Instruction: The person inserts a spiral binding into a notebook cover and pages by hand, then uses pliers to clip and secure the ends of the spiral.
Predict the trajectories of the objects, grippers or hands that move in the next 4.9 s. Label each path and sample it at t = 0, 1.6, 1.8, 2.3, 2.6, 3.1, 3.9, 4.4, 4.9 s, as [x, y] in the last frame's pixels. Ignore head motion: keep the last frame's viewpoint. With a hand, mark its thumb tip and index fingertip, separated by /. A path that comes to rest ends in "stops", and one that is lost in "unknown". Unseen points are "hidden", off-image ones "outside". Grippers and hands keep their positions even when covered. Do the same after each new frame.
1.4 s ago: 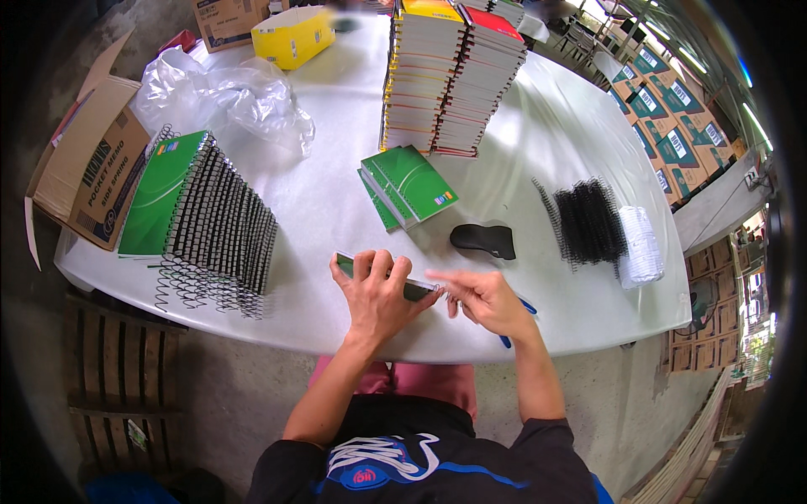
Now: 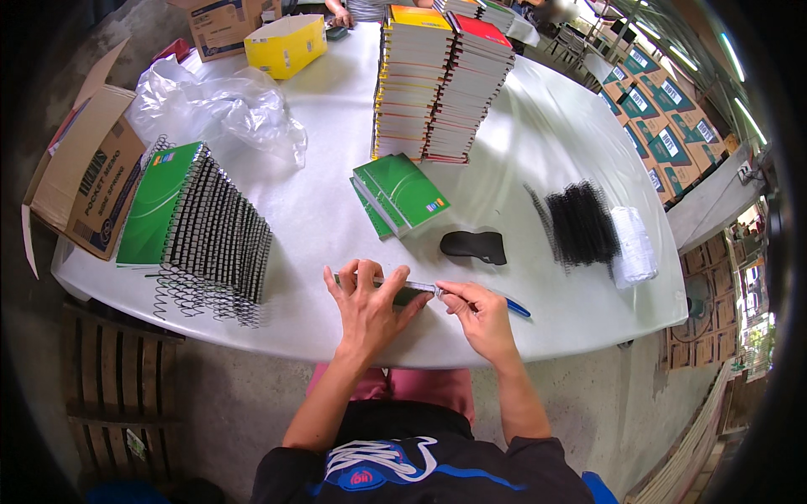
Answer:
black spiral coil: [444, 292] [470, 307] [445, 295] [469, 315] [458, 326] [443, 329] [426, 307] [416, 303] [415, 302]
black rubber pad: [473, 246] [473, 246] [473, 246] [477, 239] [462, 295] [415, 306] [412, 290] [399, 265] [393, 262]
left hand: [422, 298]/[403, 280] [412, 294]/[395, 283] [409, 296]/[397, 285] [420, 311]/[381, 287] [417, 313]/[377, 292] [414, 315]/[379, 288] [410, 309]/[356, 263] [414, 311]/[358, 257] [416, 314]/[362, 262]
right hand: [440, 304]/[441, 288] [422, 301]/[426, 285] [422, 294]/[425, 283] [484, 255]/[480, 232] [445, 293]/[431, 284] [429, 294]/[415, 285] [405, 273]/[394, 262] [392, 272]/[381, 265] [393, 269]/[385, 261]

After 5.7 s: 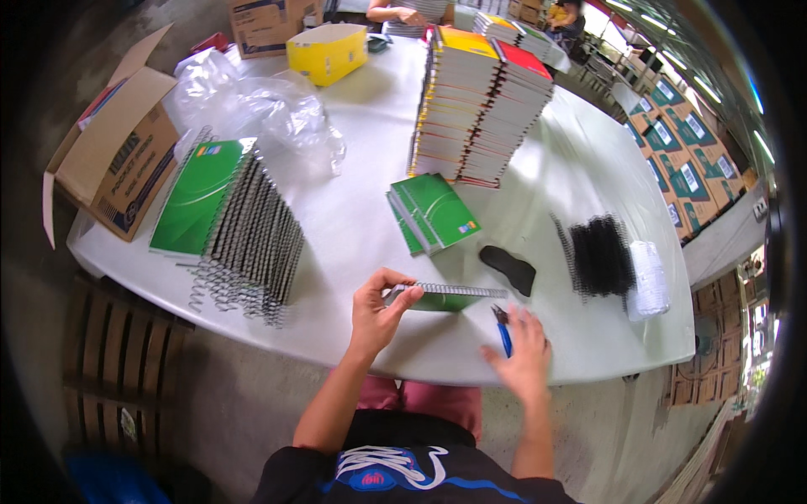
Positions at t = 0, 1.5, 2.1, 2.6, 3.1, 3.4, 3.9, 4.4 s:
green notebook: [432, 299] [439, 293] [185, 201] [193, 188] stops
green notebook: [438, 210] [438, 210] [438, 210] [438, 210] [435, 207] [413, 249] [417, 317] [420, 322]
black spiral coil: [450, 290] [440, 264] [176, 167] hidden hidden hidden hidden hidden
blue-handled pliers: [506, 331] [533, 330] stops
left hand: [417, 287]/[410, 284] [386, 276]/[387, 263] [147, 225]/[149, 212] [103, 278]/[106, 231] [304, 304]/[269, 240] [391, 258]/[387, 241] [406, 321]/[398, 292] [433, 330]/[408, 308]
right hand: [496, 339]/[516, 304] [484, 314]/[504, 280] [215, 150]/[222, 126] [309, 139]/[332, 106] [441, 203]/[455, 204] [424, 265]/[437, 259] [558, 258]/[581, 245] [574, 242]/[584, 221]

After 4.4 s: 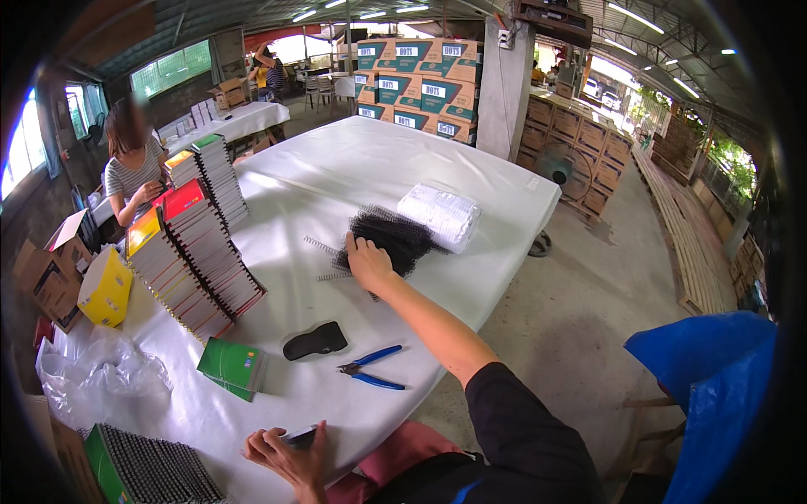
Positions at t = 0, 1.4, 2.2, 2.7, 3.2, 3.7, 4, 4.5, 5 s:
green notebook: [293, 440] [290, 433] [296, 431] [298, 432] [295, 432] [305, 438] stops
black spiral coil: [340, 256] [325, 408] [335, 398] [352, 395] [362, 406] [351, 424] [356, 434] [326, 427] [313, 420]
black rubber pad: [315, 340] [315, 340] [315, 340] [308, 344] [312, 400] [334, 397] [313, 440] [275, 418] [289, 359]
left hand: [319, 430]/[282, 436] [324, 416]/[296, 421] [325, 425]/[290, 415] [325, 422]/[294, 428] [327, 428]/[298, 430] [332, 438]/[295, 439] [335, 438]/[292, 432] [333, 435]/[268, 431] [285, 430]/[266, 430]
right hand: [357, 261]/[349, 239] [328, 407]/[314, 408] [329, 408]/[319, 398] [329, 349]/[310, 339] [331, 390]/[314, 395] [330, 407]/[313, 407] [328, 415]/[310, 417] [306, 414]/[288, 414] [345, 353]/[336, 322]

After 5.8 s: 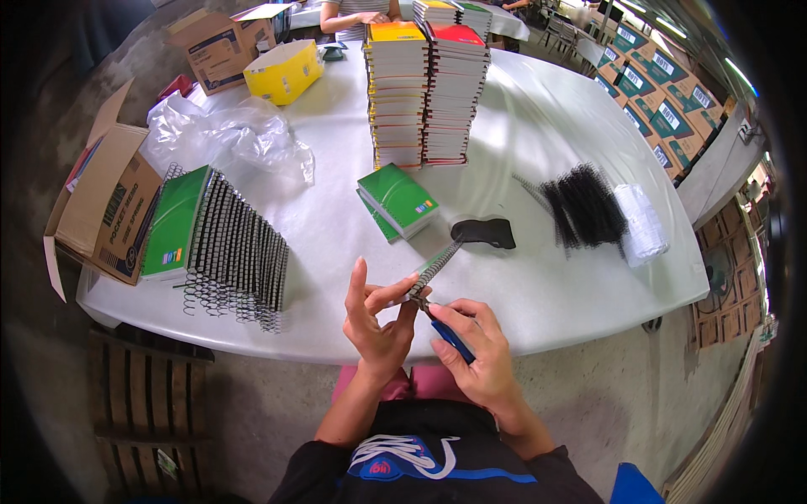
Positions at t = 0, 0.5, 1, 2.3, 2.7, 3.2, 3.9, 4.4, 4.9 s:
green notebook: [426, 273] [405, 269] [218, 258] [176, 219] stops
green notebook: [398, 198] [398, 198] [398, 198] [398, 198] [404, 197] [414, 240] [373, 295] stops
black spiral coil: [434, 268] [405, 253] [178, 237] [157, 215] stops
black spiral coil: hidden hidden hidden hidden hidden hidden [555, 186] [454, 281] [441, 285]
blue-handled pliers: [448, 333] [497, 303] [508, 300] stops
left hand: [422, 292]/[358, 257] [385, 275]/[315, 250] [201, 307]/[174, 298] [133, 330]/[117, 304] [311, 334]/[267, 307] [393, 273]/[359, 242] [415, 303]/[385, 290] [418, 298]/[392, 289] [418, 296]/[395, 289]
right hand: [436, 345]/[436, 308] [485, 314]/[493, 288] [281, 199]/[286, 141] [320, 155]/[328, 132] [413, 201]/[436, 184] [424, 264]/[444, 247] [564, 193]/[565, 188] [451, 280]/[442, 269] [439, 285]/[428, 283]

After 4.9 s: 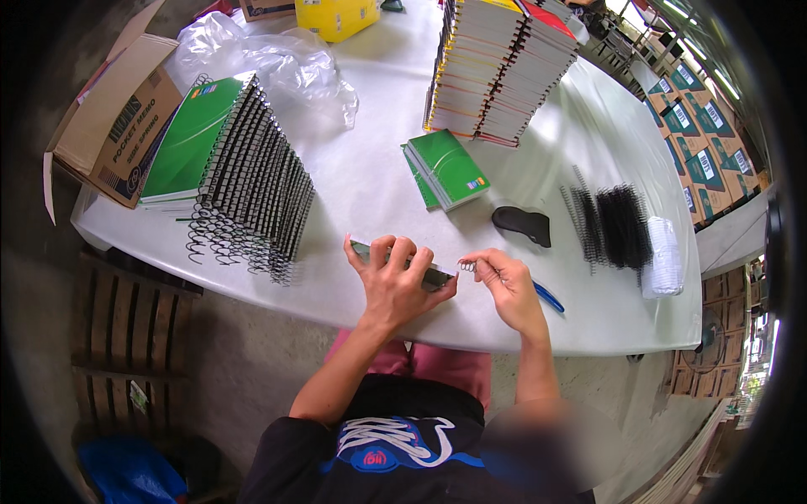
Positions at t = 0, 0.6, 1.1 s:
green notebook: [403, 265] [410, 267] [419, 271]
black spiral coil: [475, 268] [479, 289] [490, 311]
black rubber pad: [522, 226] [522, 226] [507, 244]
left hand: [447, 274]/[426, 262] [448, 284]/[425, 257] [446, 290]/[417, 263]
right hand: [474, 268]/[462, 264] [471, 291]/[466, 276] [504, 264]/[496, 243]

